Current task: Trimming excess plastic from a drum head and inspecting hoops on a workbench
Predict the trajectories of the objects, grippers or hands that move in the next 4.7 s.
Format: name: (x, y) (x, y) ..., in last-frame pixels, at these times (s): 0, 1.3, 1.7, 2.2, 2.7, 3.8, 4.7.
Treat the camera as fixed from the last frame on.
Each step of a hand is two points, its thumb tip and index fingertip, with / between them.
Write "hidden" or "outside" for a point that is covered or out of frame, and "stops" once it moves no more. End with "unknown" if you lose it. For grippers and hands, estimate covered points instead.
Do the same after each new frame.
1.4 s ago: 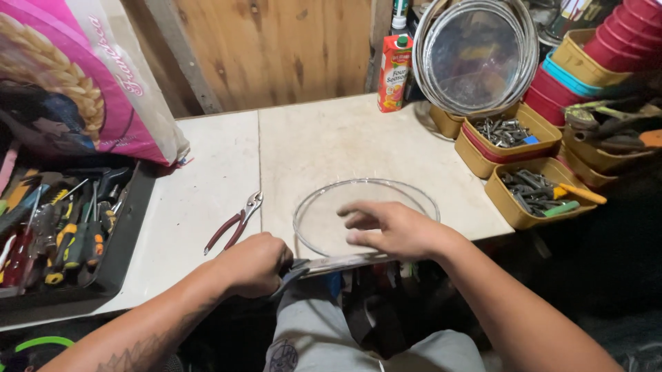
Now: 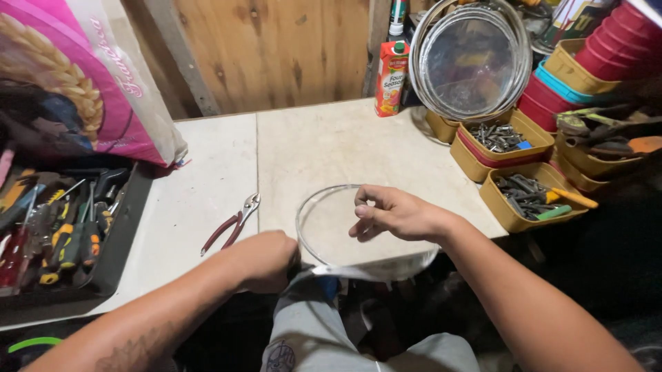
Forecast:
black-handled scissors: (323, 272) (319, 255) (318, 245) (319, 243) (329, 242) stops
clear drum head with metal rim: (367, 227) (359, 218) (359, 214) (361, 215) (368, 215) (367, 211) (361, 208)
left hand: (283, 280)/(281, 272) (279, 272)/(279, 261) (279, 256)/(277, 253) (277, 249)/(279, 247) (290, 252)/(289, 246) (286, 245)/(287, 245) (284, 250)/(287, 244)
right hand: (350, 210)/(353, 217) (363, 250)/(369, 250) (365, 240)/(370, 242) (359, 240)/(368, 240) (349, 235)/(357, 238) (348, 213)/(354, 219) (346, 191)/(348, 198)

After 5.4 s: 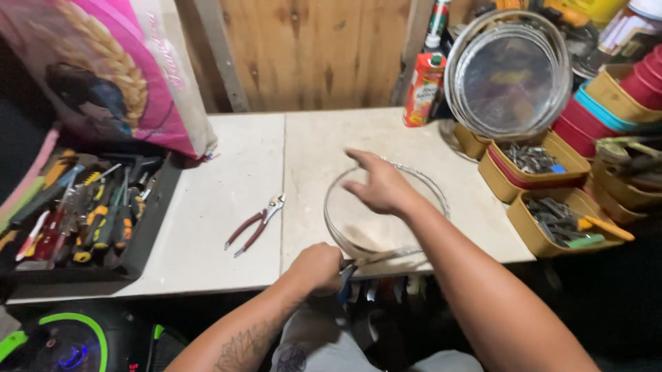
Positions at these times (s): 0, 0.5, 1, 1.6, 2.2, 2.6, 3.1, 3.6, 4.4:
black-handled scissors: (358, 262) (351, 256) (346, 258) (354, 254) (350, 252) (347, 254) (343, 254) (353, 250) (348, 258)
clear drum head with metal rim: (387, 209) (388, 213) (389, 220) (387, 220) (385, 218) (391, 219) (389, 218) (385, 218) (399, 219)
left hand: (334, 273)/(332, 271) (314, 269)/(316, 266) (307, 268)/(308, 268) (312, 261)/(314, 256) (312, 259)/(311, 255) (305, 262)/(308, 263) (301, 265)/(306, 266) (316, 259)/(317, 255) (314, 268)/(314, 266)
right hand: (347, 185)/(347, 152) (415, 254)/(403, 237) (386, 251)/(388, 251) (384, 226)/(392, 242) (376, 214)/(382, 236) (378, 209)/(378, 222) (382, 243)/(387, 244) (383, 233)/(387, 238) (380, 200)/(385, 202)

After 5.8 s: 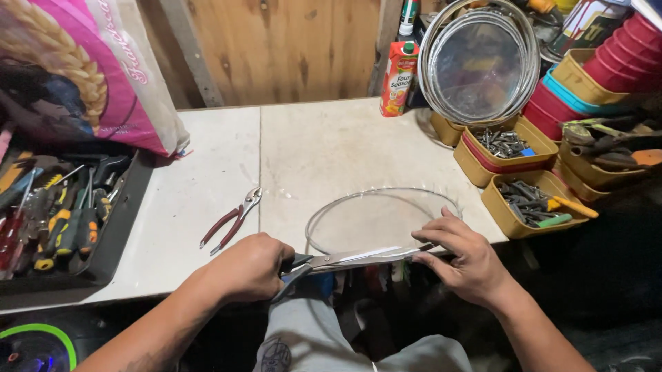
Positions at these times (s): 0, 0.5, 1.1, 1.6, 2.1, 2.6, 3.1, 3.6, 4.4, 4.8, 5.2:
black-handled scissors: (323, 260) (322, 261) (325, 258) (325, 255) (330, 255) (329, 254) (331, 252) (330, 245) (335, 242) (338, 244) (340, 249)
left hand: (273, 282)/(280, 275) (277, 287)/(275, 280) (279, 285)/(277, 278) (279, 284)/(278, 278) (286, 281)/(285, 277) (287, 276)/(282, 271) (290, 272)/(287, 268) (285, 252)/(283, 248) (291, 246)/(292, 243) (296, 252)/(296, 247) (300, 256)/(299, 251)
right hand: (412, 255)/(413, 235) (413, 253)/(415, 234) (407, 247)/(409, 227) (400, 248)/(402, 225) (394, 247)/(397, 220) (388, 258)/(389, 227) (377, 227)/(382, 233) (374, 230)/(376, 235) (368, 225)/(368, 233) (366, 220)/(363, 228) (357, 212)/(356, 221)

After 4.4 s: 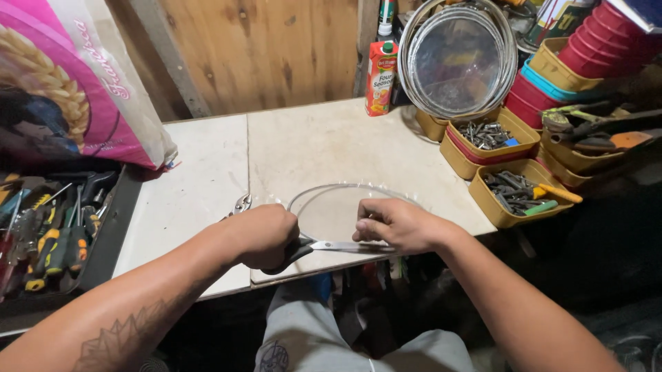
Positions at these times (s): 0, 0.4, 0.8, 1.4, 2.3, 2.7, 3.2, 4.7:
left hand: (279, 252)/(280, 249) (284, 257)/(286, 252) (289, 262)/(289, 256) (279, 265)/(287, 265) (288, 252)/(289, 248) (292, 254)/(289, 251) (287, 260)/(285, 261) (297, 242)/(295, 240)
right hand: (355, 226)/(356, 234) (352, 221)/(351, 230) (344, 214)/(344, 223) (358, 248)/(349, 239) (356, 220)/(358, 219) (348, 205)/(351, 207) (366, 232)/(363, 229) (351, 225)/(357, 224)

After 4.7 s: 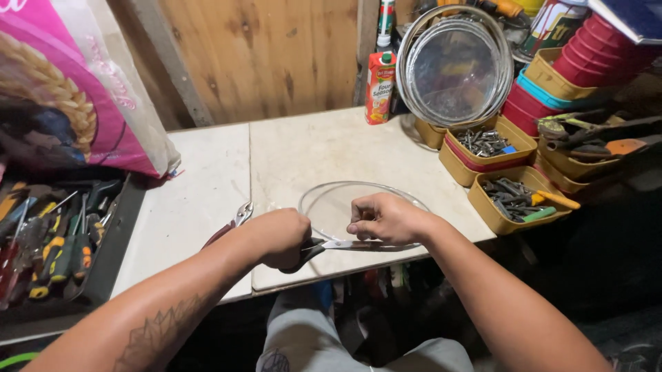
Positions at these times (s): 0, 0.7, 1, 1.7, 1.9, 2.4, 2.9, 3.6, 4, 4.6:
black-handled scissors: (333, 244) (322, 236) (318, 237) (323, 236) (321, 240) (325, 244) (324, 250) (331, 244) (327, 241) (323, 240)
left hand: (298, 245)/(295, 243) (283, 253)/(280, 248) (280, 254)/(275, 248) (288, 252)/(283, 247) (286, 262)/(282, 255) (292, 265)/(284, 259) (285, 267)/(285, 265) (289, 258)/(290, 256) (288, 257)/(285, 253) (283, 258)/(277, 250)
right hand: (351, 229)/(356, 227) (354, 213)/(360, 218) (356, 211)/(359, 217) (351, 204)/(355, 209) (348, 197)/(353, 202) (348, 231)/(347, 216) (354, 248)/(349, 239) (353, 232)/(359, 234) (348, 227)/(354, 231) (348, 224)/(354, 229)

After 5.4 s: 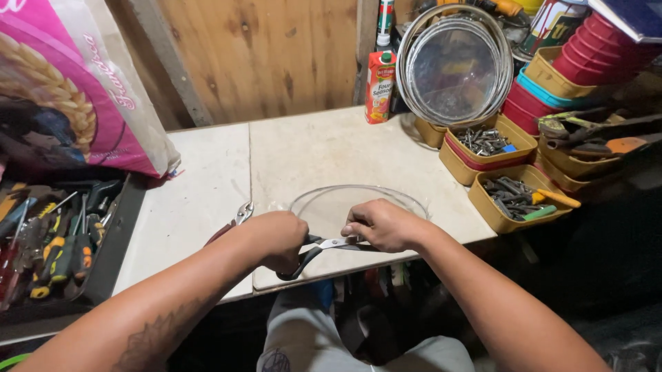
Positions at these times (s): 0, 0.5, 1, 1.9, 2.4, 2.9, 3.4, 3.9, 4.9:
black-handled scissors: (329, 243) (328, 245) (330, 248) (332, 250) (340, 248) (341, 245) (346, 246) (332, 243) (331, 249)
clear drum head with metal rim: (358, 216) (357, 213) (368, 213) (378, 211) (376, 215) stops
left hand: (291, 260)/(288, 252) (295, 255)/(290, 253) (292, 258)/(291, 255) (292, 266)/(296, 269) (299, 260)/(300, 257) (304, 260)/(302, 253) (307, 256)/(307, 255) (290, 258)/(288, 256) (292, 264)/(294, 264)
right hand: (344, 227)/(351, 232) (345, 225)/(352, 232) (344, 218)/(345, 228) (359, 244)/(357, 242) (360, 224)/(363, 230) (359, 219)/(360, 226) (357, 216)/(358, 224) (359, 214)/(360, 223) (361, 241)/(357, 239)

